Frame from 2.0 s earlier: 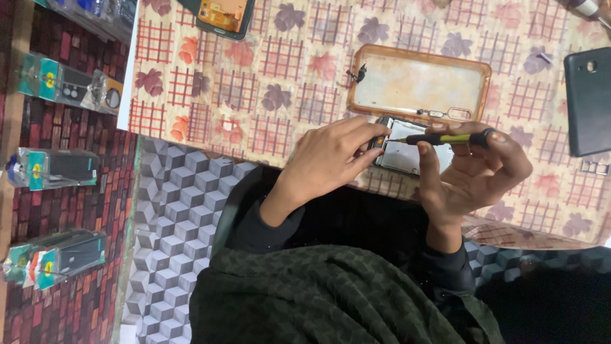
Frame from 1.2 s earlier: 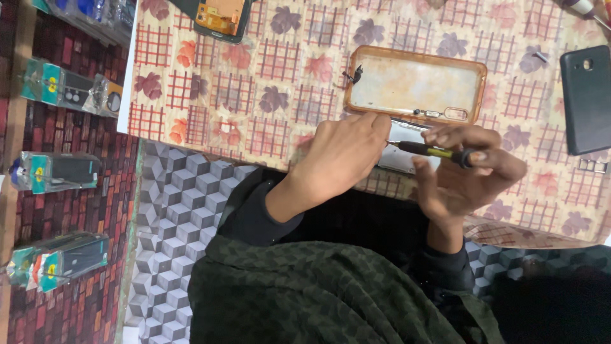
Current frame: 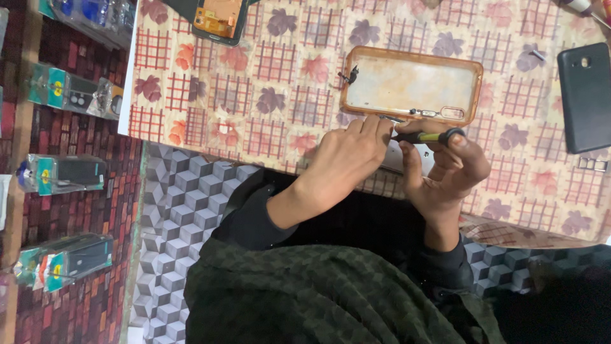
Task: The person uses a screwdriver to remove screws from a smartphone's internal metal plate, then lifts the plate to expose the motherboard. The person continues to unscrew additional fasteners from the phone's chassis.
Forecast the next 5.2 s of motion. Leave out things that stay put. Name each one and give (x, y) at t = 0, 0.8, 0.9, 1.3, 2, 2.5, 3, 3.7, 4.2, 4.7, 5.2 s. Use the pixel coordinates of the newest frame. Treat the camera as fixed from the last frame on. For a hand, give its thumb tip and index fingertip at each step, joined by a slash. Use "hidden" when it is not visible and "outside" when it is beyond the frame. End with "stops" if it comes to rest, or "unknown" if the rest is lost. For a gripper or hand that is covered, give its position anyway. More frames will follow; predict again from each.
black and yellow-green screwdriver: (428, 138) (435, 137) (433, 137) (433, 135) (430, 148) (462, 140) (427, 133) (429, 131) (414, 146) (445, 139) (446, 135)
left hand: (363, 139)/(370, 127) (371, 141)/(372, 128) (368, 146)/(378, 125) (371, 146)/(381, 126) (380, 143)/(375, 133) (358, 135)/(364, 129) (359, 132)/(361, 125) (368, 143)/(366, 125) (376, 161)/(383, 123) (380, 175)/(389, 112) (383, 175)/(390, 113)
right hand: (402, 141)/(450, 134) (408, 138)/(466, 133) (406, 137)/(466, 132) (409, 136)/(466, 129) (406, 152)/(465, 152) (447, 142)/(523, 151) (417, 135)/(477, 131) (414, 134)/(476, 129) (388, 156)/(443, 150) (430, 144)/(491, 144) (432, 139)/(494, 138)

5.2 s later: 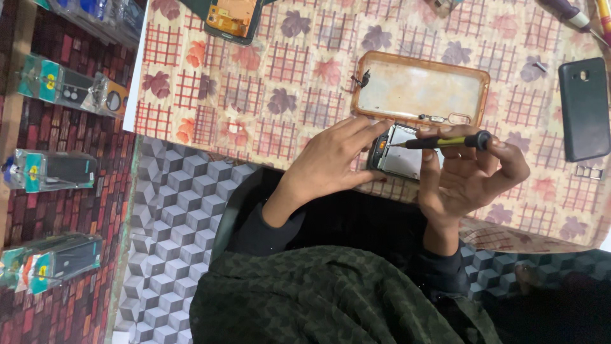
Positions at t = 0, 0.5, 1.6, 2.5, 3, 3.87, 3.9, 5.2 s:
black and yellow-green screwdriver: (443, 142) (447, 140) (443, 142) (452, 143) (446, 143) (428, 145) stops
left hand: (379, 180)/(388, 119) (377, 178)/(388, 119) (380, 177)/(385, 121) (368, 143)/(377, 126) (372, 140)/(367, 129) (356, 141)/(364, 128) (357, 140)/(364, 129) (368, 102)/(357, 105)
right hand: (428, 146)/(490, 147) (429, 142)/(491, 146) (422, 142)/(480, 151) (433, 145)/(499, 158) (428, 146)/(494, 153) (409, 146)/(461, 148) (409, 146)/(461, 148) (414, 147)/(468, 152)

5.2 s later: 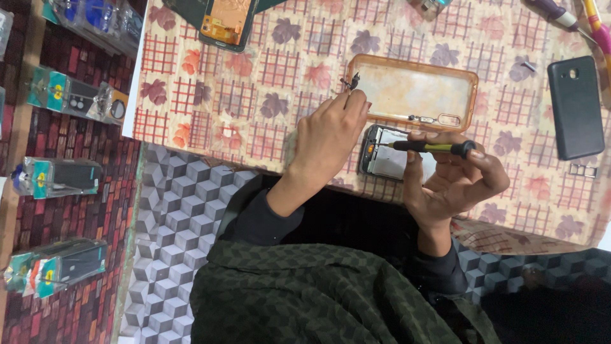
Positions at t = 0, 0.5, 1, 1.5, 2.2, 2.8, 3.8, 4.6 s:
black and yellow-green screwdriver: (431, 147) (422, 153) (421, 153) (423, 154) (420, 156) (425, 157) (419, 152) (421, 149)
left hand: (366, 106)/(356, 109) (373, 169)/(377, 130) (368, 177)/(383, 121) (373, 179)/(386, 124) (378, 183)/(385, 125) (382, 184)/(384, 125) (377, 181)/(381, 123) (376, 184)/(382, 124)
right hand: (413, 149)/(466, 153) (401, 157)/(459, 152) (402, 156)/(457, 151) (403, 157)/(457, 150) (408, 165)/(450, 154) (410, 166)/(455, 152) (403, 161)/(450, 148) (408, 159)/(460, 143)

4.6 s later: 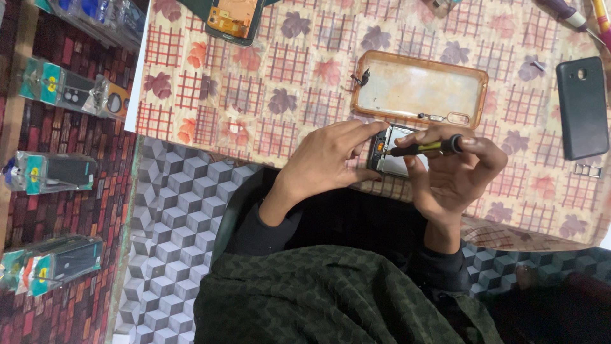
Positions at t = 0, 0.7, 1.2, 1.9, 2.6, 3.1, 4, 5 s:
black and yellow-green screwdriver: (423, 147) (429, 144) (429, 146) (417, 155) (434, 150) (424, 147) (418, 144) (414, 160)
left hand: (376, 182)/(382, 122) (373, 179)/(382, 122) (374, 179)/(378, 133) (375, 178)/(372, 149) (366, 175)/(372, 146) (363, 170)/(364, 142) (361, 169)/(367, 140) (364, 169)/(369, 139)
right hand: (409, 157)/(462, 142) (415, 153)/(472, 139) (414, 155)/(471, 142) (401, 160)/(454, 148) (413, 155)/(482, 150) (404, 154)/(469, 142) (397, 153)/(459, 140) (396, 176)/(454, 163)

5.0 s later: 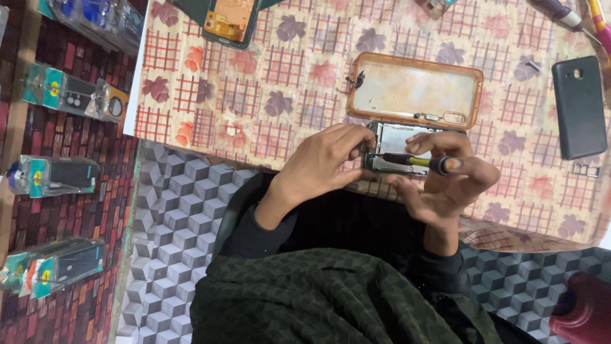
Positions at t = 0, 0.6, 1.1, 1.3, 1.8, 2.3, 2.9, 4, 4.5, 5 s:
black and yellow-green screwdriver: (412, 161) (427, 155) (459, 161) (465, 169) (464, 175) (455, 171) (449, 171) (441, 171) stops
left hand: (364, 170)/(368, 140) (363, 172)/(366, 146) (363, 160)/(364, 145) (359, 159)/(359, 149) (354, 151)/(349, 144) (350, 145)/(349, 140) (335, 151)/(349, 141) (381, 183)/(396, 144) (377, 182)/(398, 149) (381, 177)/(403, 132)
right hand: (396, 177)/(453, 164) (423, 158)/(480, 155) (448, 160)/(512, 164) (451, 172)/(514, 178) (447, 171)/(513, 180) (442, 169)/(504, 177) (434, 168)/(495, 175) (424, 173)/(479, 174) (431, 178)/(477, 171) (434, 175)/(481, 174)

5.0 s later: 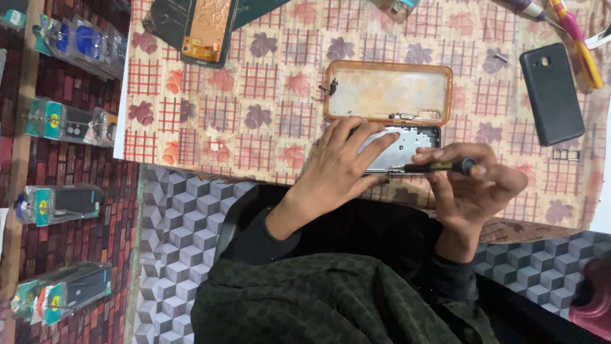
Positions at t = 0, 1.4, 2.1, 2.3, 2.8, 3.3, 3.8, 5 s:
black and yellow-green screwdriver: (434, 167) (458, 150) (475, 142) (475, 140) (487, 65) (481, 73) (486, 88) (501, 95)
silver metal plate: (395, 150) (396, 149) (396, 146) (396, 144) (405, 71) (398, 72) (401, 74) (408, 75)
left hand: (378, 178)/(394, 132) (381, 177)/(399, 119) (381, 168)/(394, 113) (381, 166)/(396, 111) (381, 97)/(399, 28) (355, 69)/(372, 44) (362, 83)/(385, 56) (374, 85)/(386, 45)
right hand: (430, 172)/(475, 167) (417, 162)/(468, 109) (434, 142)/(474, 93) (432, 139)/(474, 90) (440, 76)/(463, 17) (440, 72)/(445, 68) (444, 74)/(453, 76) (454, 85)/(462, 79)

